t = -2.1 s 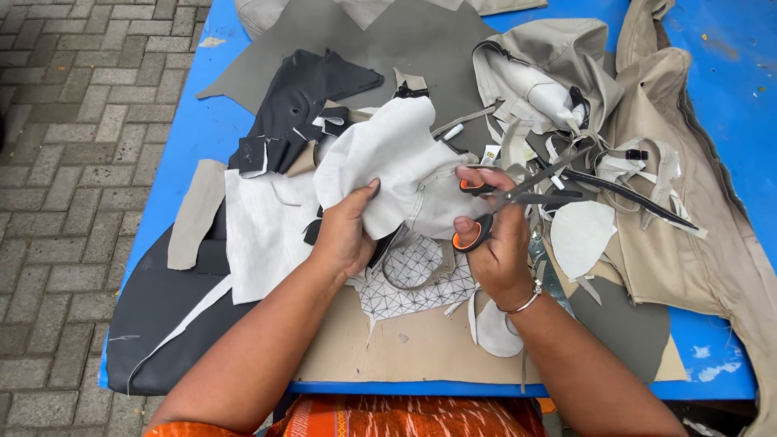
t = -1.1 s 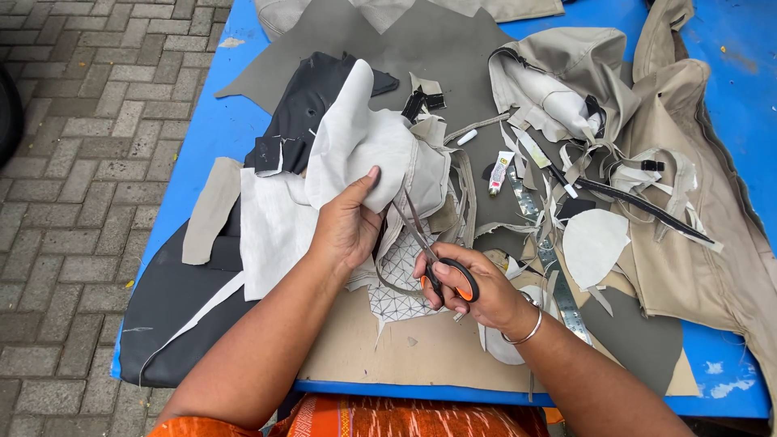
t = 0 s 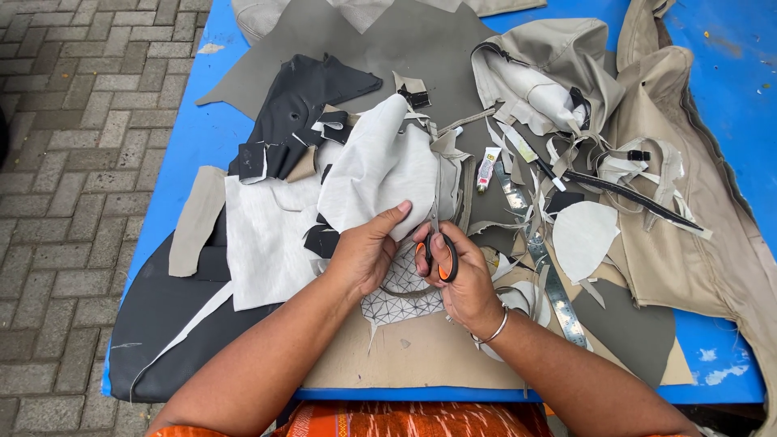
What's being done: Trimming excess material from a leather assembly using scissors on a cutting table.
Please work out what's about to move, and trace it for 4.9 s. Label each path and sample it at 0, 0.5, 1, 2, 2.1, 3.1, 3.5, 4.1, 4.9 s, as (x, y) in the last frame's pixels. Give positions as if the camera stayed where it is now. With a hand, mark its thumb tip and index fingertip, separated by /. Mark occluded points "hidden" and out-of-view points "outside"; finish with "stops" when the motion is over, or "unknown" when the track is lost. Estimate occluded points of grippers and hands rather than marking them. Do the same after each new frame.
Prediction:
scissors with black and orange handles: (436, 227) (441, 220) (471, 203) (457, 233) (447, 232) (435, 236) (432, 235) (439, 237) (446, 236)
large white leather panel: (379, 168) (384, 169) (400, 168) (371, 245) (360, 257) (348, 260) (350, 267) (356, 278) (356, 277)
rounded stitched leather assembly: (448, 182) (456, 173) (482, 144) (427, 139) (426, 144) (418, 191) (420, 189) (425, 193) (427, 197)
left hand: (414, 200)/(408, 190) (420, 208)/(410, 195) (435, 306)/(439, 285) (384, 163)/(375, 139) (376, 170)/(369, 152) (388, 200)/(379, 188) (389, 212)/(382, 199) (394, 221)/(388, 211) (378, 213)/(376, 198)
right hand: (436, 232)/(419, 235) (445, 226)/(425, 231) (464, 212)/(459, 206) (447, 249)/(448, 235) (439, 250)/(440, 236) (440, 256)/(428, 247) (434, 253)/(424, 248) (437, 253)/(431, 247) (444, 249)/(436, 241)

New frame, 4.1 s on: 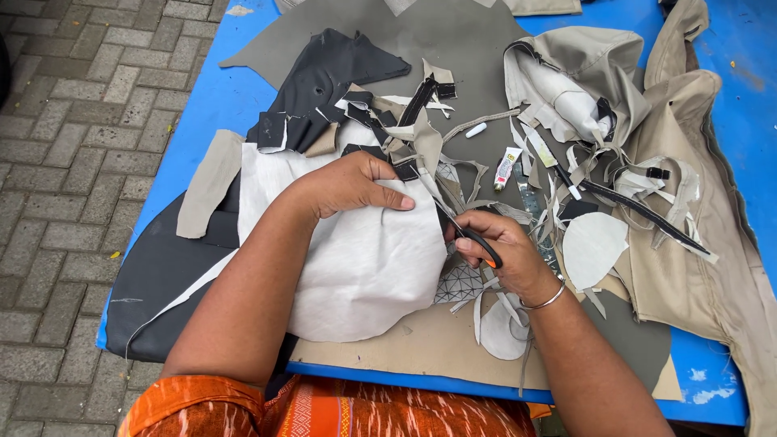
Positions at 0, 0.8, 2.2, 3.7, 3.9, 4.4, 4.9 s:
scissors with black and orange handles: (458, 227) (466, 227) (463, 233) (459, 239) (456, 237) (478, 200) (474, 196)
large white leather panel: (368, 259) (366, 258) (364, 272) (375, 291) (380, 292) (342, 256) (255, 218)
rounded stitched leather assembly: (447, 182) (448, 187) (451, 191) (468, 185) (488, 196) (457, 174) (457, 174)
left hand: (413, 206)/(408, 196) (397, 197)/(396, 182) (407, 211)/(411, 172) (440, 235)/(451, 203) (443, 241)/(454, 211) (389, 186)/(391, 156) (403, 132)/(391, 113)
right hand: (455, 243)/(448, 236) (463, 239)/(455, 230) (466, 249)/(457, 241) (464, 252)/(449, 235) (460, 256)/(441, 238) (470, 213)/(460, 203) (457, 222)/(471, 197)

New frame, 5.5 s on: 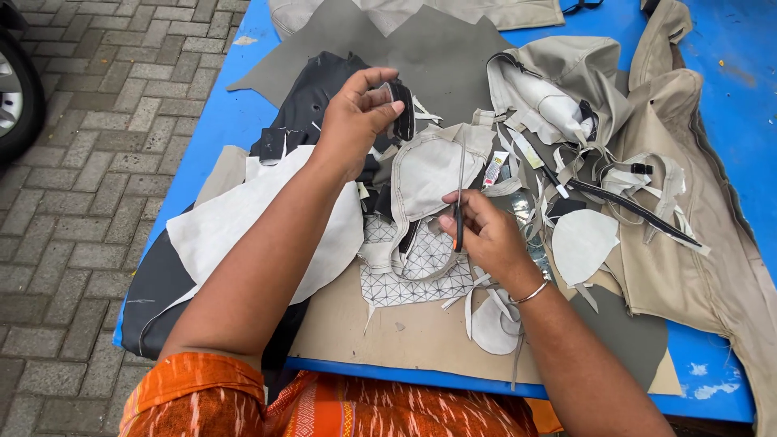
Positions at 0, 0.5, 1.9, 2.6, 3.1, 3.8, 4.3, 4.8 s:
scissors with black and orange handles: (460, 198) (396, 212) (406, 203) (401, 206) (400, 208) (422, 197) (400, 196) (400, 196)
black stitched strip with beige tab: (402, 109) (384, 140) (401, 158) (383, 143) (382, 144) (395, 153) (403, 166) (407, 225)
left hand: (400, 105)/(393, 75) (382, 164)/(373, 133) (393, 181)/(391, 158) (379, 161)/(377, 146) (378, 161)/(375, 145) (389, 172)/(385, 150) (397, 183)/(390, 171) (400, 184)/(393, 183)
right hand: (444, 221)/(446, 200) (417, 246)/(406, 239) (425, 231)/(416, 228) (421, 241)/(409, 234) (417, 242)/(406, 236) (444, 236)/(450, 196) (436, 202)/(437, 189) (410, 232)/(402, 217)

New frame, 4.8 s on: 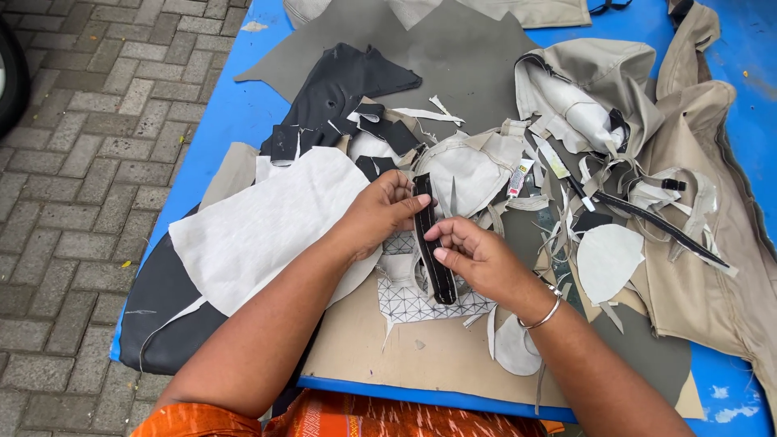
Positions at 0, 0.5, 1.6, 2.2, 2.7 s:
scissors with black and orange handles: (453, 212) (453, 212) (453, 212) (460, 243) (460, 238)
black stitched strip with beige tab: (432, 240) (425, 266) (398, 241) (390, 226) (393, 211)
left hand: (425, 197)/(416, 193) (440, 221)/(444, 220) (417, 175)/(418, 183) (389, 160)/(397, 166) (399, 203)/(409, 165)
right hand: (437, 249)/(428, 233) (457, 223)/(453, 217) (430, 241)/(432, 236) (452, 271)/(470, 237) (460, 260)/(473, 243)

